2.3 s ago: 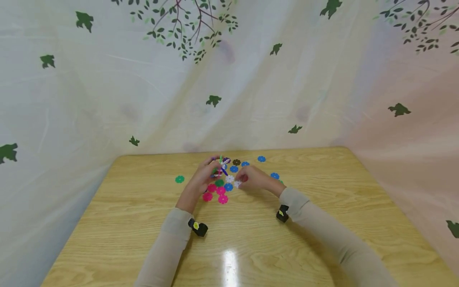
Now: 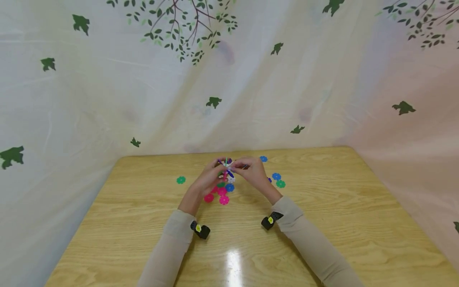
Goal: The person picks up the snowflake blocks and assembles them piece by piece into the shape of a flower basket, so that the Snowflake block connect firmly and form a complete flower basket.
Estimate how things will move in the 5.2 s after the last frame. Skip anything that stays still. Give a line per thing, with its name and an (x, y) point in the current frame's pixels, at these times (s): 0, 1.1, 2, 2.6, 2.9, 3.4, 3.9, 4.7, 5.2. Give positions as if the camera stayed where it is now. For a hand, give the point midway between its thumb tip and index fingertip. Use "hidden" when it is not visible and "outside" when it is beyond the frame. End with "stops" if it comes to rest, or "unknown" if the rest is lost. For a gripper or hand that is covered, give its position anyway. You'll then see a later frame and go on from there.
dark blue snowflake block: (269, 180) (269, 180) (269, 180) (264, 183) (254, 171) (238, 160) (235, 161) (233, 160) (232, 162)
right hand: (231, 168) (242, 168) (266, 183) (264, 181) (254, 169) (239, 156) (236, 157) stops

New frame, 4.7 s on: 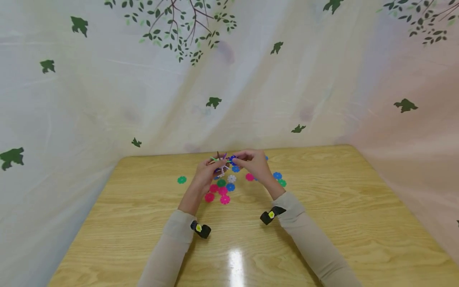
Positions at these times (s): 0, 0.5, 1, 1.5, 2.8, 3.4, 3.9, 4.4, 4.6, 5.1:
dark blue snowflake block: (233, 160) (232, 162) (229, 166) (230, 169) (234, 171) (234, 170) (234, 174) (224, 170) (222, 170) (220, 172)
light blue snowflake block: (258, 178) (258, 178) (258, 178) (258, 177) (244, 161) (236, 160) (235, 164) (230, 164) (228, 165) (228, 168)
right hand: (234, 158) (234, 160) (252, 170) (260, 179) (244, 159) (235, 156) (235, 159) (232, 161) (231, 161) (243, 165)

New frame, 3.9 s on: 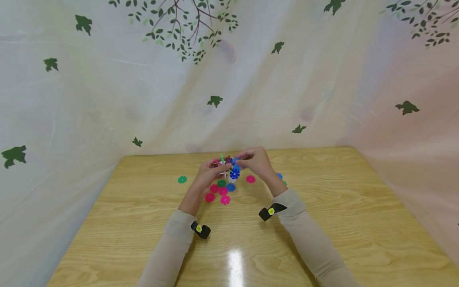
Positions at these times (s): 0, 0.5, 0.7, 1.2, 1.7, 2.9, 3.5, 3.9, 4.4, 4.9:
dark blue snowflake block: (235, 174) (225, 170) (223, 170) (221, 171) (222, 174) (224, 177) stops
light blue snowflake block: (236, 164) (231, 164) (229, 165) (228, 167) (230, 172) (233, 174) (233, 172) stops
pink snowflake block: (250, 179) (250, 179) (250, 179) (250, 179) (250, 179) (252, 183) (250, 180) (242, 159) (237, 159) (236, 161)
right hand: (236, 159) (233, 160) (232, 161) (243, 165) (251, 178) (252, 184) (251, 178) (243, 157) (237, 156) (237, 157)

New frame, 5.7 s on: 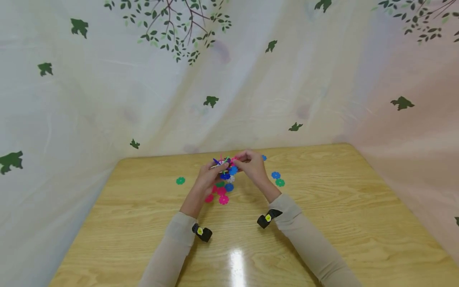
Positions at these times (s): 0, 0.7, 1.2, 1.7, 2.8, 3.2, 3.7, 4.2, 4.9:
dark blue snowflake block: (224, 175) (217, 174) (213, 172) hidden hidden hidden hidden hidden hidden
light blue snowflake block: (233, 171) (225, 171) (220, 172) (218, 175) stops
pink snowflake block: (235, 162) (231, 164) (227, 168) (227, 172) stops
green snowflake block: (280, 183) (280, 183) (280, 183) (280, 183) (279, 184) (266, 180) (239, 163) (233, 164) (232, 166)
left hand: (228, 162) (221, 160) (219, 155) (221, 160) (224, 165) (224, 165) (223, 163) stops
right hand: (234, 159) (232, 160) (229, 166) (249, 170) (279, 186) (264, 177) (240, 160) (235, 160) (234, 162)

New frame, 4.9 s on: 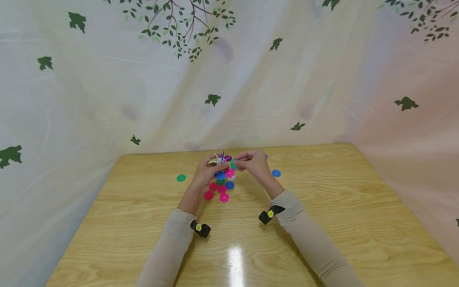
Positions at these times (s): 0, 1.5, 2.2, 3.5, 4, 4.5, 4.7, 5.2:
light blue snowflake block: (276, 173) (276, 173) (275, 173) (237, 159) (236, 161) stops
right hand: (235, 160) (250, 157) (274, 173) (237, 155) stops

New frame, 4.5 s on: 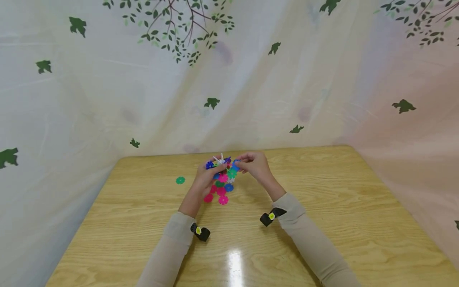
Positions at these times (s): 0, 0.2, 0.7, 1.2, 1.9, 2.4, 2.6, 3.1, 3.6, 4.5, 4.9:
pink snowflake block: (223, 178) (223, 178) (225, 179) (224, 180) (215, 176) (215, 183) stops
green snowflake block: (232, 174) (232, 174) (233, 175) (233, 176) (225, 176) (224, 182) stops
light blue snowflake block: (236, 166) (237, 166) (237, 167) (237, 168) (230, 170) (232, 177) stops
white snowflake block: (254, 173) (254, 173) (254, 173) (254, 173) (254, 173) (254, 173) (254, 173) (254, 175) (255, 177) (235, 166) (233, 165)
right hand: (236, 161) (236, 161) (237, 162) (236, 163) (232, 165) (243, 165) (251, 166) (255, 174) (255, 178) (237, 162) (235, 162)

